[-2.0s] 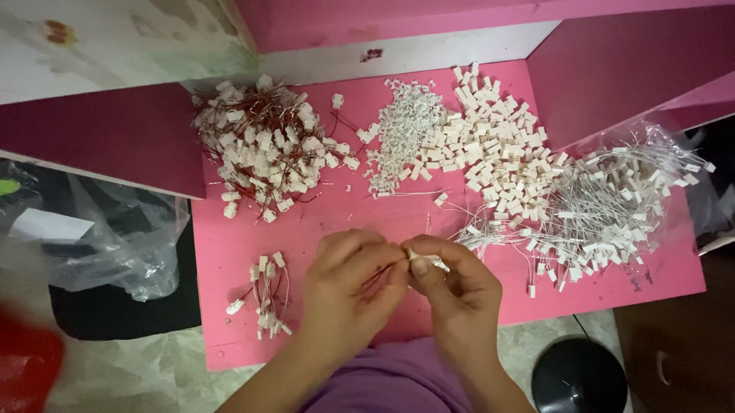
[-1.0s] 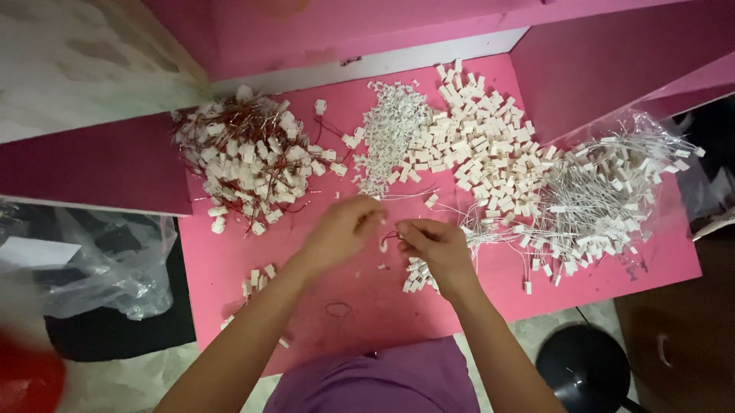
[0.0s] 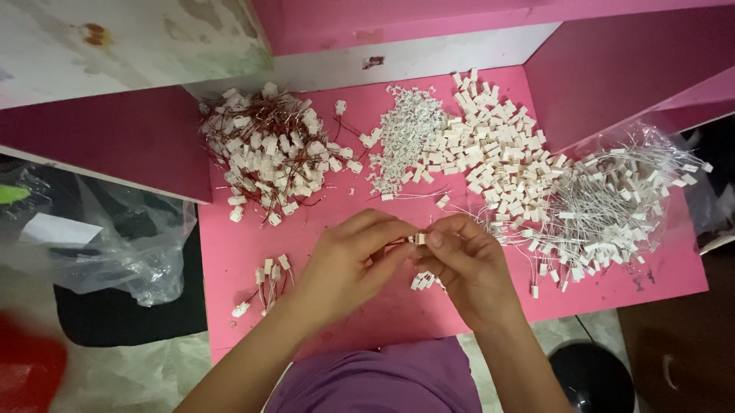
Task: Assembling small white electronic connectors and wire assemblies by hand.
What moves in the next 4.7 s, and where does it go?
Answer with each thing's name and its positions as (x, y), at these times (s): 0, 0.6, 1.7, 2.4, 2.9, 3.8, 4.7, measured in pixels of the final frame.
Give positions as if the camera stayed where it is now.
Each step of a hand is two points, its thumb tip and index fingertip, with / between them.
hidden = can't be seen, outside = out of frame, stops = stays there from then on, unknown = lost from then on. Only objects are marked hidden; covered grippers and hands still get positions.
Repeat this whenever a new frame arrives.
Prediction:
white plug with red wires: (396, 242) (398, 249) (431, 257) (435, 284) (441, 276) (413, 263) hidden
white rectangular connector housing: (420, 239) (419, 245) (458, 249) (473, 245) (470, 262) (468, 260) (431, 280)
white component with thin white leads: (407, 196) (407, 196) (424, 184) (448, 229) (432, 244) (432, 250) (422, 272)
left hand: (407, 250)/(412, 230) (404, 253)/(415, 233) (438, 203)/(422, 204) (432, 239)/(433, 227) (442, 256)/(432, 253) (443, 270)/(449, 232) (419, 280)/(417, 275)
right hand: (438, 238)/(434, 234) (438, 242)/(437, 242) (469, 234)/(456, 241) (486, 218)/(469, 224) (486, 244)/(470, 236) (485, 246)/(468, 236) (444, 278)/(436, 261)

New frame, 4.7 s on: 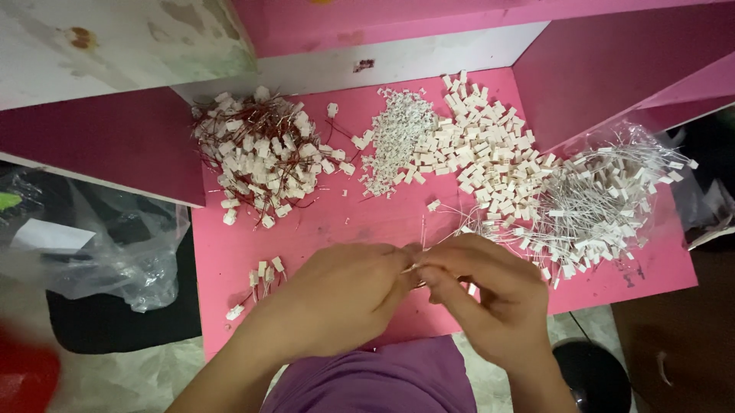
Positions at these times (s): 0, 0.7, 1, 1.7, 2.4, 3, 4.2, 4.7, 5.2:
white plug with red wires: hidden (388, 273) (392, 271) (397, 268) (405, 263) (390, 263) hidden hidden (375, 275)
white rectangular connector housing: (419, 275) (444, 259) (442, 258) (439, 254) (432, 249) (430, 248) (413, 251) (397, 266) (399, 261)
white component with thin white leads: (411, 268) (425, 249) (424, 250) (425, 247) (411, 252) (402, 255) (314, 270) (309, 284) (306, 282)
left hand: (407, 276)/(406, 272) (407, 271)/(401, 259) (407, 269)/(399, 262) (417, 269)/(407, 259) (424, 259)/(416, 245) (406, 240)/(413, 234) (406, 265)/(402, 254) (389, 277)/(386, 270) (388, 276)/(384, 266)
right hand: (432, 274)/(424, 257) (458, 234)/(443, 236) (453, 235)/(443, 236) (452, 230)/(442, 231) (443, 229)/(435, 222) (439, 227)/(427, 228) (420, 238)/(413, 238) (404, 255)/(397, 260) (407, 252)/(399, 255)

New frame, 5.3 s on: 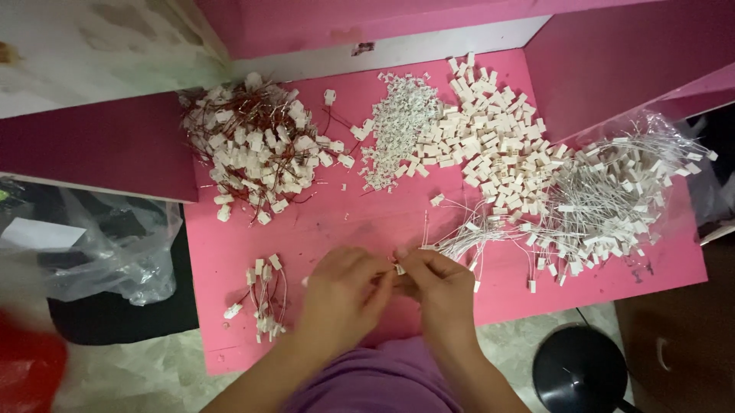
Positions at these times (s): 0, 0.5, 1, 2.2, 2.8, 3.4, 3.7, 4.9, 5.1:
white plug with red wires: (377, 276) (391, 255) (399, 255) (370, 264) (288, 316) hidden hidden hidden hidden
white rectangular connector housing: (400, 268) (409, 259) (411, 253) (404, 259) (280, 274) (269, 273) stops
white component with thin white leads: (305, 281) (375, 242) hidden hidden hidden hidden hidden hidden hidden
white rectangular connector housing: hidden hidden hidden hidden hidden (431, 153) (451, 190) (372, 284) (372, 272)
left hand: (389, 278)/(386, 270) (354, 186)/(348, 183) (401, 242)/(409, 231) (396, 263)/(399, 246) (280, 284)/(275, 282) (397, 249)/(401, 247) (407, 266)/(399, 263) (352, 231)/(349, 228) (362, 230)/(362, 231)
right hand: (406, 252)/(397, 259) (413, 252)/(404, 251) (420, 239)/(407, 241) (424, 247)/(422, 244) (410, 241)/(408, 231) (426, 165)/(431, 153) (459, 182)/(449, 180) (363, 268)/(356, 267) (363, 254)/(360, 253)

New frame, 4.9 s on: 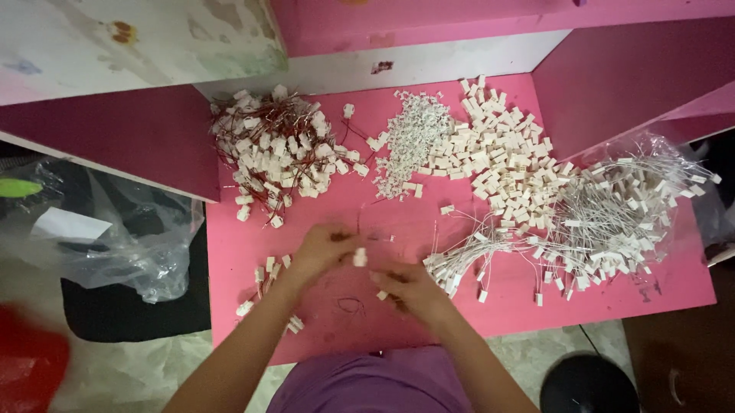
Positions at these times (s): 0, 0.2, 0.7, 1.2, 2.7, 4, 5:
white rectangular connector housing: (382, 295) (383, 283) (396, 295) (451, 282) (456, 263) (446, 264) (440, 261)
white plug with red wires: (359, 256) (371, 259) (381, 269) (371, 230) stops
white plug with red wires: hidden hidden hidden (391, 262) (400, 280) (387, 272) (392, 262)
left hand: (364, 243)/(360, 241) (374, 243)/(373, 245) (374, 227)/(386, 223) (412, 267)/(422, 262) (413, 290)/(409, 277) (406, 274)/(406, 265) (406, 274)/(404, 262)
right hand: (375, 278)/(367, 278) (375, 265)/(372, 264) (384, 273)/(385, 274) (446, 252)/(434, 249) (462, 274)/(456, 247) (456, 270)/(450, 256) (449, 269)/(450, 249)

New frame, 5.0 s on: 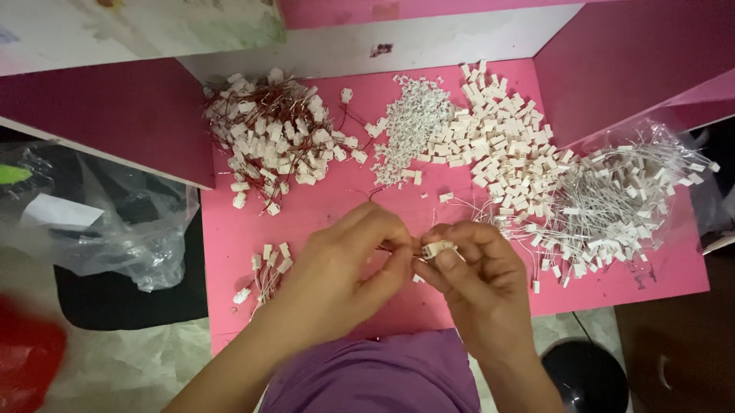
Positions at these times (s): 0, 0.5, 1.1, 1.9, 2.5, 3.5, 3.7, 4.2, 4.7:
white rectangular connector housing: (438, 248) (427, 249) (431, 253) (423, 243) (406, 242) (412, 257) (414, 259) (408, 266) (401, 280)
white plug with red wires: (388, 249) (394, 258) (390, 255) (395, 243) (388, 243) (382, 259) (384, 264) (378, 274) (365, 283)
left hand: (403, 261)/(401, 249) (404, 260)/(400, 250) (395, 190)/(394, 186) (392, 212)/(388, 206) (394, 247)/(399, 230) (399, 269)/(406, 246) (401, 271)/(403, 251) (400, 281)/(399, 261) (388, 290)/(396, 267)
right hand: (446, 256)/(447, 235) (436, 252)/(428, 232) (445, 251)/(438, 246) (428, 232)/(419, 238) (422, 241)/(419, 237) (431, 255)/(430, 252) (432, 256)/(431, 254) (424, 264)/(423, 261) (419, 273)/(420, 272)

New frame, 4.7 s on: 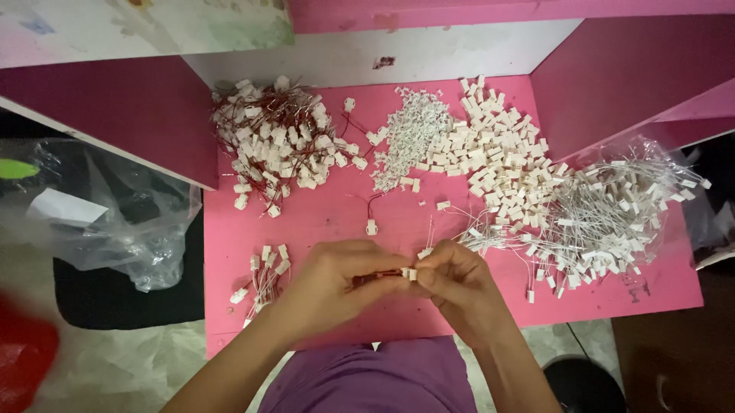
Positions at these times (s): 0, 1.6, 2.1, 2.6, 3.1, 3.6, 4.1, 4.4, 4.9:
white rectangular connector housing: (410, 274) (380, 256) (419, 266) (478, 272) (455, 254) (462, 256) (464, 253) (468, 253) (457, 256)
white plug with red wires: (374, 276) (346, 267) (386, 276) (434, 288) (422, 270) (401, 281) (407, 262) (408, 262) (413, 268)
white component with thin white leads: hidden hidden hidden (433, 232) (442, 231) (431, 236) (433, 248) (438, 246) (447, 247)
left hand: (398, 283)/(406, 261) (369, 276)/(378, 244) (405, 282)/(412, 258) (443, 244)/(427, 244) (435, 235)/(432, 232) (433, 248)/(436, 240) (438, 254)/(437, 244) (436, 253)/(438, 244) (446, 259)/(446, 247)

